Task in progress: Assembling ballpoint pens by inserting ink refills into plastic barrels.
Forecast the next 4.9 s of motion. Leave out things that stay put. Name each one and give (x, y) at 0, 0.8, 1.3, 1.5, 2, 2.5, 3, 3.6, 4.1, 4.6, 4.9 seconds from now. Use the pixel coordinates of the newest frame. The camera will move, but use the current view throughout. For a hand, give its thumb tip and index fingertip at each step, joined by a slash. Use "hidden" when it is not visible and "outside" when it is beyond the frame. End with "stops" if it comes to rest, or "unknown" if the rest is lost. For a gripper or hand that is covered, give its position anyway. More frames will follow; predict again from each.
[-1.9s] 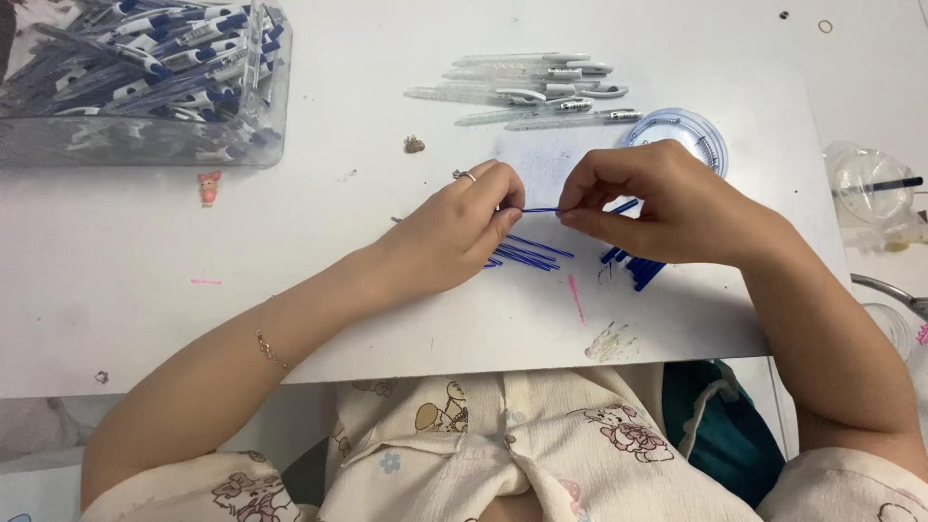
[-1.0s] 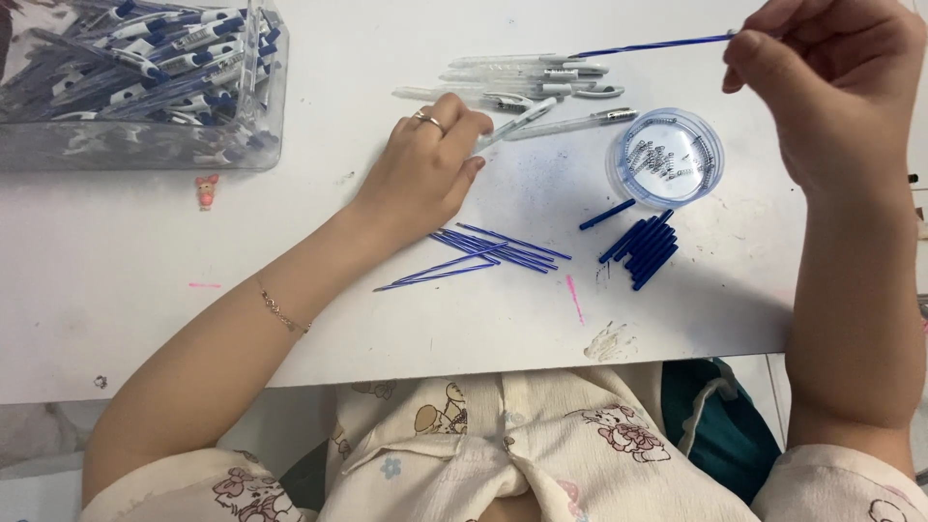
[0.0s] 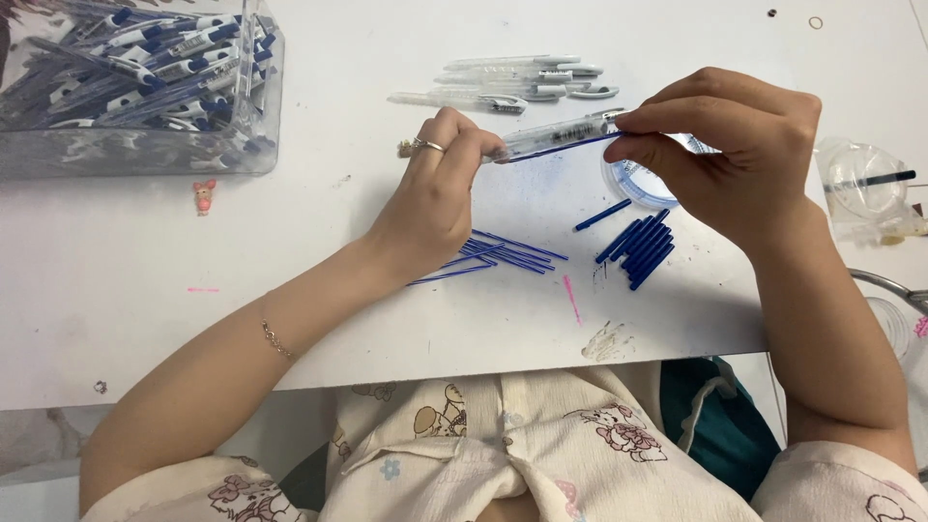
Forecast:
clear pen barrel with white clip: (541, 139) (547, 153) (532, 132) (529, 136) (533, 142) (533, 136) (528, 138) (520, 155) (156, 21) hidden hidden
thin blue ink refill: (566, 146) (563, 151) (674, 108) (742, 76) (526, 147) (520, 144) (518, 144) (515, 158) hidden hidden hidden
dark blue pen plunger: (603, 215) (603, 215) (603, 215) (603, 215) (603, 215) (589, 194) (616, 110) (582, 145) hidden hidden hidden
left hand: (437, 182)/(500, 157) (452, 177)/(506, 168) (451, 179)/(503, 164) (441, 183)/(499, 161) (452, 182)/(508, 162) (455, 176)/(501, 162) (451, 176)/(498, 160) (452, 157)/(492, 154) (104, 102)/(77, 40) (412, 149)/(424, 150) (460, 237)/(456, 234)
right hand: (603, 144)/(624, 127) (612, 145)/(634, 132) (727, 63)/(777, 34) (888, 13)/(852, 40) (667, 150)/(688, 27) (604, 204)/(594, 198) (641, 98)/(641, 109) (590, 141)/(588, 98) (797, 208)/(815, 117) (878, 230)/(870, 219) (652, 166)/(647, 137)

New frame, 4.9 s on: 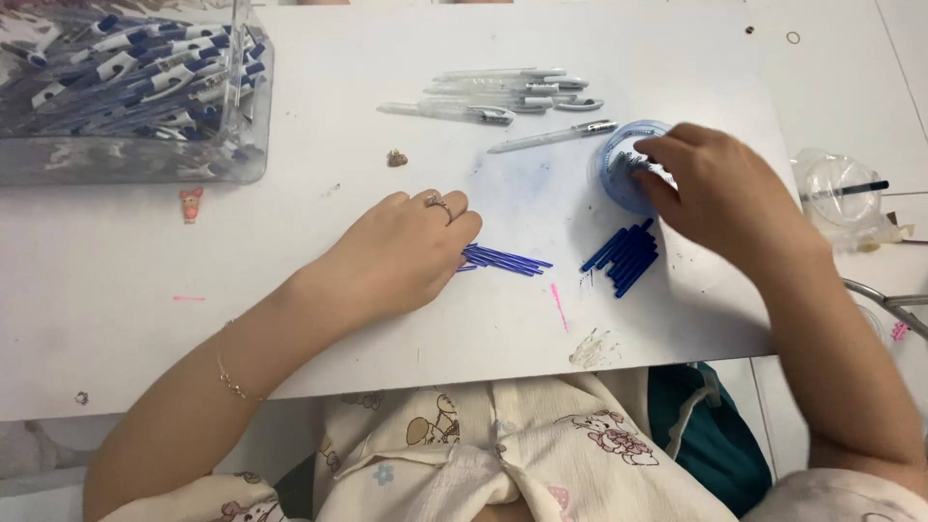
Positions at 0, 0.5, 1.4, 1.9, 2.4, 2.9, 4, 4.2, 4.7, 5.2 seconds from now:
clear pen barrel with white clip: (552, 138) (552, 138) (552, 138) (552, 138) (552, 138) (552, 138) (510, 179) (502, 179) (515, 176) (513, 160)
thin blue ink refill: hidden (473, 216) (505, 216) (496, 184) (475, 151) (494, 164) (656, 88) (629, 107) (651, 103) (622, 98)
small metal spring: hidden hidden (584, 189) (557, 202) (559, 198) (561, 194) (596, 153) (578, 161) (576, 148) hidden
left hand: (452, 244)/(448, 242) (465, 216)/(457, 215) (481, 194)/(473, 219) (492, 191)/(492, 187) (478, 167)/(476, 157) (468, 150)/(459, 144) (499, 190)/(495, 171) (491, 177)/(490, 178) (498, 179)/(502, 177) (492, 167)/(503, 174)
right hand: (639, 175)/(634, 147) (642, 152)/(643, 149) (636, 142)/(634, 142) (566, 200)/(568, 193) (593, 174)/(589, 168) (576, 195)/(564, 193) (614, 130)/(636, 118) (598, 143)/(606, 121) (608, 133)/(620, 115) (586, 215)/(571, 153)

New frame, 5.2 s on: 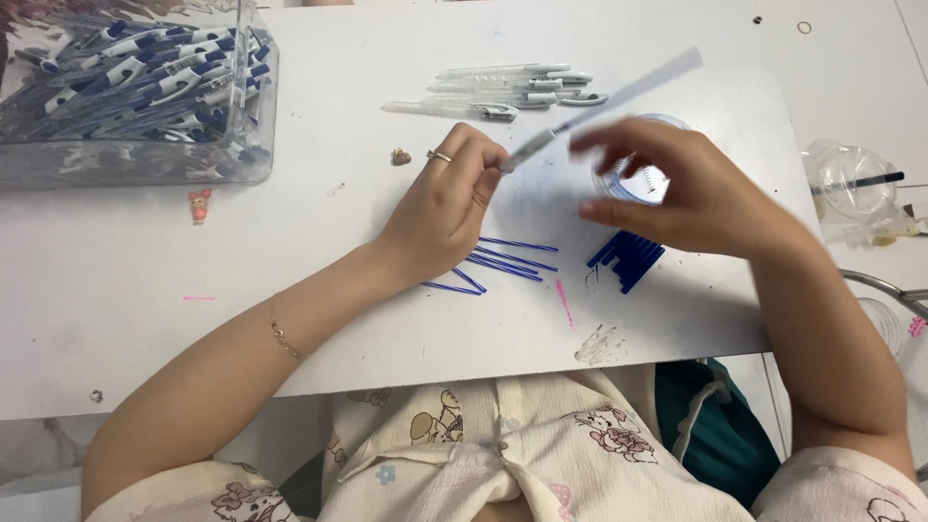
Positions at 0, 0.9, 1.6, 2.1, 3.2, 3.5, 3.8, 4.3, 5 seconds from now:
clear pen barrel with white clip: (513, 160) (515, 169) (528, 188) (522, 181) hidden hidden hidden hidden hidden
clear pen barrel with white clip: (450, 109) (450, 109) (450, 109) (450, 109) (450, 109) (451, 139) (462, 133) (482, 137) (482, 140)
clear pen barrel with white clip: hidden hidden hidden hidden hidden (480, 128) (490, 141) (503, 146) (503, 146)
thin blue ink refill: (624, 96) (502, 171) (527, 190) (519, 182) hidden hidden hidden hidden hidden
dark blue pen plunger: hidden (622, 152) (582, 180) (576, 174) hidden hidden hidden hidden hidden
left hand: (492, 168)/(504, 174) (499, 176)/(504, 167) (511, 180)/(509, 186) (506, 186)/(507, 188) (415, 126)/(439, 88) (426, 140)/(432, 138) (435, 132)/(443, 133) (418, 146)/(466, 134) (425, 145)/(468, 138)
right hand: (588, 214)/(572, 152) (625, 148)/(616, 144) (581, 185)/(556, 156) (585, 166)/(586, 167) (663, 169)/(642, 163) (656, 167)/(651, 167) (649, 177)/(636, 143) (659, 149)/(638, 134) (651, 150)/(646, 141)

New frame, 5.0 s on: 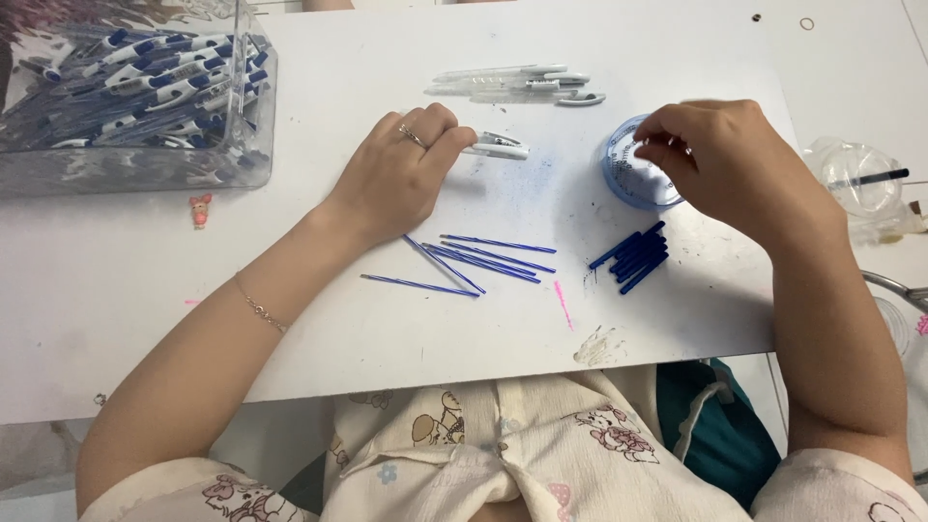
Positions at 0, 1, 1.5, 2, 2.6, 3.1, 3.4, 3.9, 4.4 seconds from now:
clear pen barrel with white clip: (476, 141) (465, 138) (463, 138) (465, 138) (467, 140) (452, 138) (461, 140) (477, 152) (500, 170)
thin blue ink refill: (499, 242) (499, 242) (558, 146) (597, 136) (552, 144) (449, 138) (458, 140) (472, 151) hidden
dark blue pen plunger: hidden hidden hidden hidden hidden (585, 224) (573, 152) (552, 154) (562, 175)
left hand: (420, 147)/(462, 139) (439, 140)/(461, 135) (419, 147)/(456, 136) (418, 148)/(455, 137) (427, 143)/(460, 138) (444, 143)/(443, 133) (440, 144)/(450, 141) (439, 152)/(467, 145) (478, 163)/(490, 162)
right hand: (646, 148)/(642, 139) (544, 192)/(541, 129) (603, 150)/(597, 151) (644, 124)/(642, 137) (626, 234)/(613, 222) (599, 231)/(584, 225) (599, 152)/(583, 140) (574, 157)/(563, 153) (548, 184)/(541, 136)

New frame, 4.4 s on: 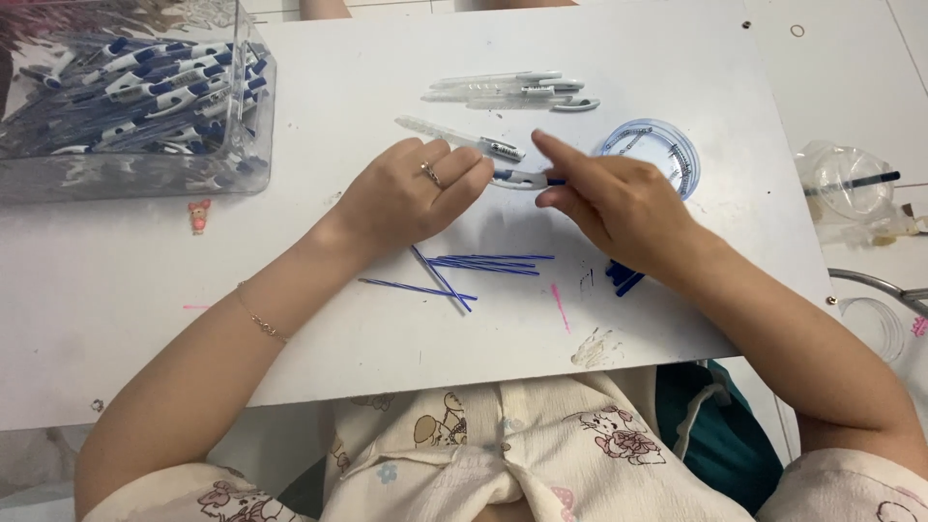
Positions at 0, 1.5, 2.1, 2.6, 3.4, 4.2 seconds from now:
clear pen barrel with white clip: (463, 138) (466, 153) (455, 160) (457, 161) (486, 177) (491, 180)
left hand: (474, 170)/(486, 169) (442, 172)/(460, 133) (435, 162)/(435, 162) (439, 163)/(437, 162) (461, 179)/(461, 182) (466, 183)/(470, 190)
right hand: (544, 190)/(537, 144) (632, 151)/(623, 145) (627, 170)/(615, 154) (634, 178)/(635, 173) (570, 164)/(583, 169) (583, 166)/(590, 170)

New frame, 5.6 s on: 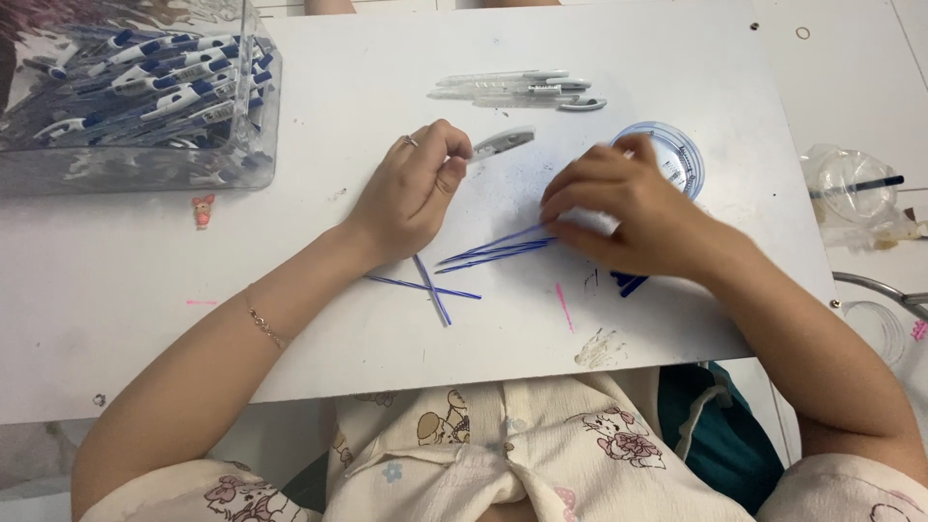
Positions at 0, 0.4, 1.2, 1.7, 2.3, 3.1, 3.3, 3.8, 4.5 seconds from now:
clear pen barrel with white clip: (480, 151) (482, 151) (478, 146) (482, 153) (487, 168) (493, 174) (498, 181) (504, 175) (157, 7)
thin blue ink refill: (502, 242) (634, 90) (475, 151) (479, 157) (485, 170) (486, 177) (496, 182) (503, 175) hidden
dark blue pen plunger: hidden hidden hidden (635, 245) (594, 202) (582, 160) (565, 168) (586, 160) hidden
left hand: (458, 158)/(466, 164) (459, 160)/(463, 165) (456, 157)/(461, 162) (461, 161)/(465, 167) (466, 172)/(470, 175) (472, 181)/(472, 180) (485, 188)/(483, 184) (485, 177)/(485, 186) (112, 64)/outside
right hand: (551, 230)/(546, 227) (734, 56)/(735, 71) (599, 206)/(597, 199) (635, 270)/(627, 265) (606, 205)/(585, 206) (588, 159)/(580, 151) (577, 161)/(561, 156) (586, 159)/(584, 148) (668, 143)/(659, 146)

